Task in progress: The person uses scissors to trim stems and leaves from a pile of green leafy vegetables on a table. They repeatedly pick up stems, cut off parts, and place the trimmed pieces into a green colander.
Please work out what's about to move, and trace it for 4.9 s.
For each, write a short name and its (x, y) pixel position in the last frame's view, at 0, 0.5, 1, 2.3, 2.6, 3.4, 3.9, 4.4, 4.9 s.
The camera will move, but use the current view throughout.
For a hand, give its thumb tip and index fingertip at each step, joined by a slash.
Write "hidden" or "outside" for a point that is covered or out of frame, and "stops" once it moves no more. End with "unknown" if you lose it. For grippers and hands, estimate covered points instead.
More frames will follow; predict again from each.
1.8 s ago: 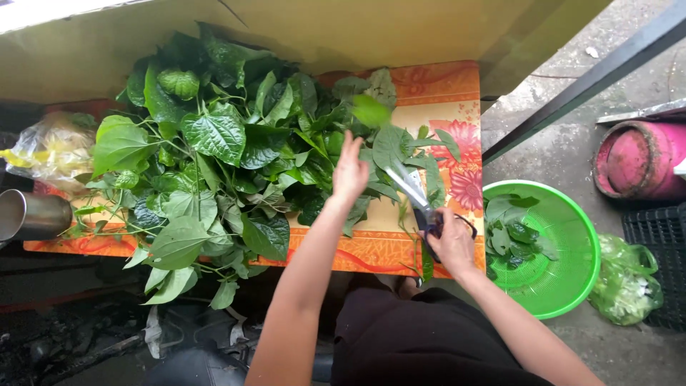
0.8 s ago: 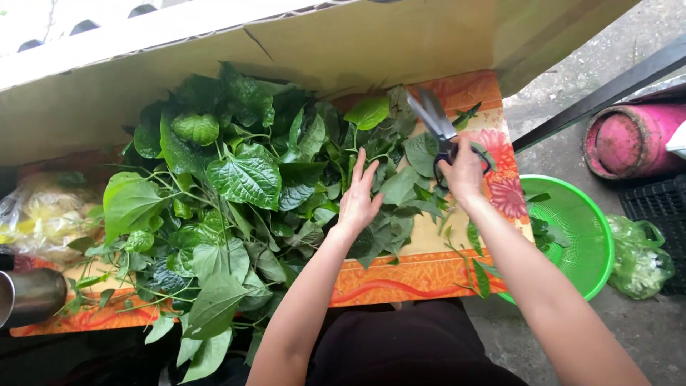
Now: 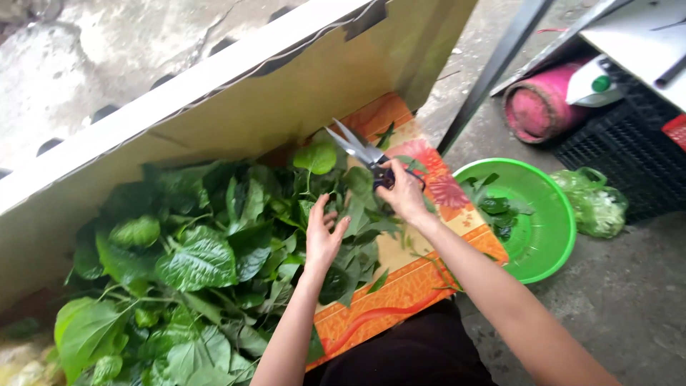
scissors with dark blue handles: (374, 165) (428, 198) (468, 174) (454, 167) (460, 181) (415, 191) (414, 196) (415, 195) (441, 192)
small stack of heart-shaped leaves: (359, 193) (376, 214) (442, 206) (411, 205) (411, 210) (410, 265) (404, 256) (412, 243) (410, 244)
left hand: (348, 220)/(327, 194) (373, 214)/(366, 203) (418, 203)/(412, 198) (393, 215)/(376, 202) (399, 217)/(383, 190) (401, 264)/(386, 250) (390, 252)/(382, 244) (392, 235)/(389, 227) (386, 241)/(385, 232)
right hand: (379, 190)/(382, 167) (406, 219)/(421, 200) (456, 202)/(462, 181) (449, 173)/(434, 170) (458, 197)/(441, 182) (425, 216)/(420, 192) (427, 216)/(418, 197) (424, 216)/(416, 196) (446, 215)/(450, 199)

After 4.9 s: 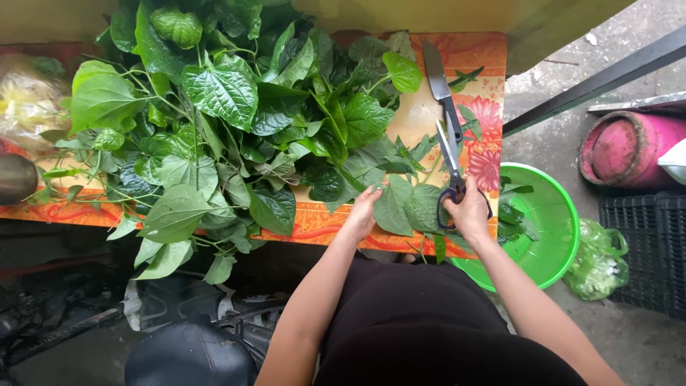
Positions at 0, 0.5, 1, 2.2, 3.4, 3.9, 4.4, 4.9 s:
scissors with dark blue handles: (454, 176) (439, 170) (449, 141) (429, 191) (457, 144) (437, 194) (448, 193) (589, 209)
small stack of heart-shaped leaves: (397, 205) (401, 195) (404, 175) (388, 158) (386, 144) (383, 145) (389, 153) (527, 207)
left hand: (378, 189)/(382, 181) (380, 175)/(388, 165) (379, 159)/(387, 149) (387, 159)/(376, 134) (406, 144)/(383, 141) (393, 154)/(384, 142) (403, 162)/(396, 149) (455, 191)/(443, 163)
right hand: (443, 199)/(458, 188) (432, 204)/(435, 177) (432, 169)/(445, 151) (419, 209)/(420, 197) (423, 157)/(438, 148) (423, 220)/(423, 193) (434, 209)/(437, 200) (547, 217)/(570, 206)

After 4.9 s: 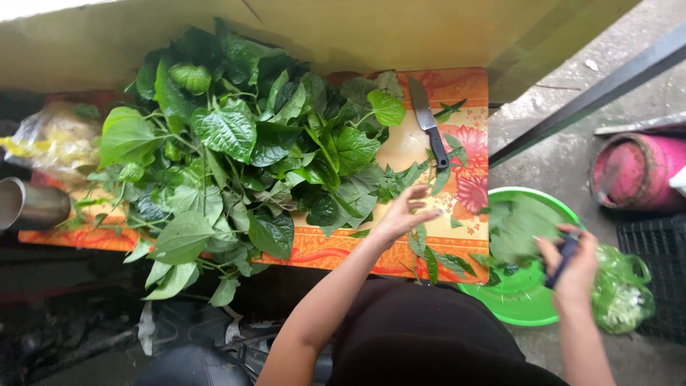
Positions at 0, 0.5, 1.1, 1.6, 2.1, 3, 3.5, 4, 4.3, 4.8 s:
scissors with dark blue handles: (579, 231) (486, 201) (340, 185) (369, 170) (406, 228) (423, 237) (426, 232) (436, 226) (442, 214) (419, 222)
branched stem with large leaves: (175, 135) (175, 135) (208, 141) (169, 86) (336, 123) (370, 142) (362, 155) (361, 162) (362, 165) (309, 130)
left hand: (440, 213)/(431, 187) (296, 174)/(284, 166) (247, 159)/(231, 155) (258, 142)/(241, 127) (353, 170)/(347, 160) (361, 179)/(360, 176) (352, 185)/(352, 185) (349, 191)/(348, 190) (352, 195)/(349, 194) (311, 155)/(312, 142)
right hand: (539, 238)/(560, 228) (468, 218)/(488, 197) (324, 210)/(339, 185) (348, 193)/(366, 168) (400, 249)/(401, 237) (420, 259)/(419, 243) (411, 255)/(425, 235) (421, 249)/(439, 231) (428, 231)/(441, 221) (419, 242)/(406, 229)

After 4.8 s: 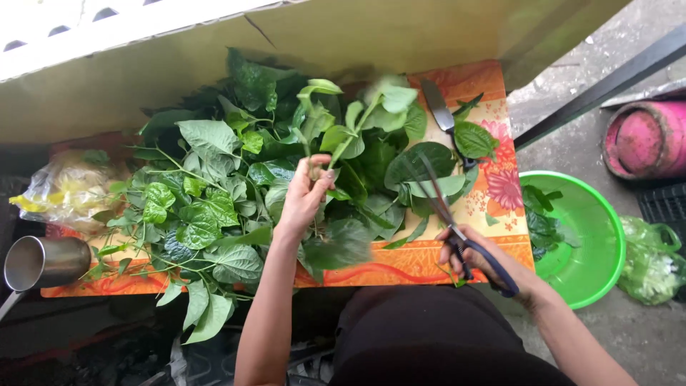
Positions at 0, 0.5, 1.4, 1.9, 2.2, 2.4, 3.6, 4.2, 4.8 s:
scissors with dark blue handles: (452, 228) (416, 198) (435, 223) (420, 218) (428, 221) (436, 237) (445, 208) (388, 218) (341, 232)
branched stem with large leaves: (332, 150) (335, 166) (251, 132) (315, 124) (286, 117) (259, 117) (186, 160) (257, 326) hidden
thin nearly bare green stem: hidden hidden hidden hidden hidden hidden hidden (181, 165) (205, 164)
left hand: (330, 174)/(328, 160) (332, 183)/(340, 178) (250, 139)/(266, 133) (307, 134)/(323, 135) (281, 120)/(296, 116) (258, 115)/(268, 107) (185, 164)/(191, 150) (276, 308)/(237, 331) (247, 175)/(240, 177)
right hand: (459, 250)/(438, 237) (423, 202)/(404, 210) (445, 249)/(422, 233) (419, 242)/(411, 229) (432, 250)/(425, 236) (442, 269)/(430, 258) (435, 225)/(435, 205) (389, 240)/(379, 221) (335, 252)/(333, 233)

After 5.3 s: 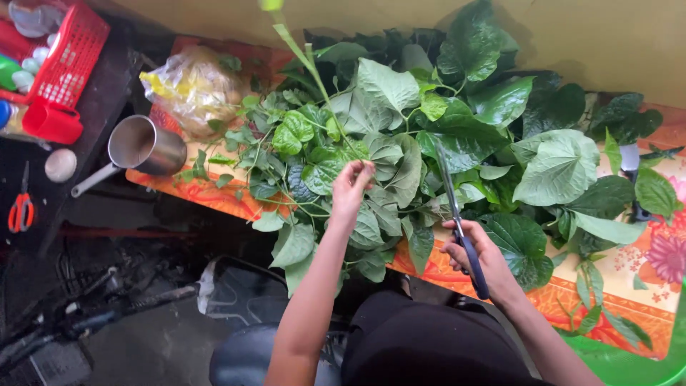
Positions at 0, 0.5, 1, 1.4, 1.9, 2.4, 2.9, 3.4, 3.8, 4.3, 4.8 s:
scissors with dark blue handles: (458, 225) (461, 226) (477, 238) (480, 246) (543, 260) (583, 259) (594, 265) (611, 272) (576, 256) (491, 276) (469, 268)
short stem with pale leaves: (305, 220) (305, 220) (304, 209) (379, 135) (558, 144) (584, 167) (592, 177) (576, 174) (530, 226) (369, 326) hidden
long stem with a broad leaf: hidden hidden hidden hidden hidden (352, 276) (352, 276) (352, 276) (352, 276) (352, 276) (328, 261)
left hand: (371, 168)/(372, 166) (353, 246)/(356, 233) (294, 166)/(289, 163) (347, 88)/(342, 93) (490, 117)/(479, 117) (517, 139)/(508, 134) (525, 159)/(523, 150) (524, 190)/(542, 188) (497, 206)/(526, 208) (363, 312)/(356, 292) (332, 248)/(334, 246)
right hand: (446, 246)/(447, 225) (455, 250)/(449, 227) (469, 263)/(462, 237) (476, 277)/(467, 249) (553, 280)/(520, 270) (612, 278)/(553, 264) (593, 283)/(571, 263) (628, 303)/(583, 277) (576, 266)/(558, 264) (510, 307)/(478, 283) (480, 294)/(455, 276)

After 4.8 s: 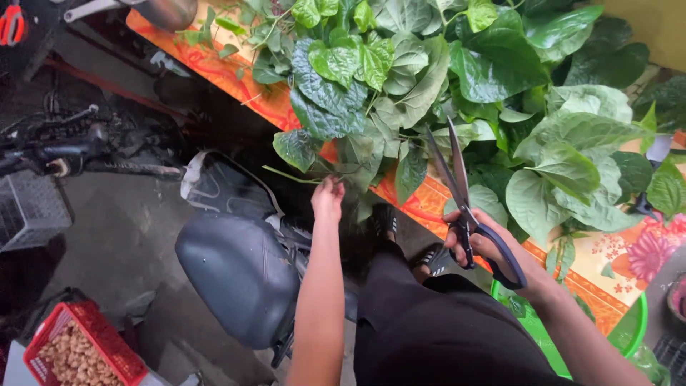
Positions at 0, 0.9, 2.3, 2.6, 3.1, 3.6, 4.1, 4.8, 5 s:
scissors with dark blue handles: (465, 212) (575, 254) (598, 233) (510, 212) (434, 198) (444, 177) (487, 184) (577, 248) (546, 256)
long stem with a broad leaf: (322, 180) (674, 136) (489, 178) (289, 192) hidden hidden hidden hidden hidden
long vine with dark glossy leaves: (327, 105) (327, 105) (327, 105) (327, 105) (327, 105) (335, 103) outside (591, 54) (607, 65)
left hand: (328, 174)/(331, 173) (630, 125)/(631, 115) (462, 153)/(472, 144) (293, 188)/(284, 181) (280, 141)/(281, 120) (318, 95)/(320, 92) (464, 37)/(473, 16) (579, 102)/(587, 87) (590, 109)/(597, 98)
right hand: (468, 238)/(447, 219) (586, 270)/(542, 254) (613, 246)/(568, 224) (518, 234)/(487, 210) (426, 223)/(414, 202) (429, 199)/(423, 179) (471, 211)/(465, 188) (556, 267)/(559, 243) (531, 277)/(530, 254)

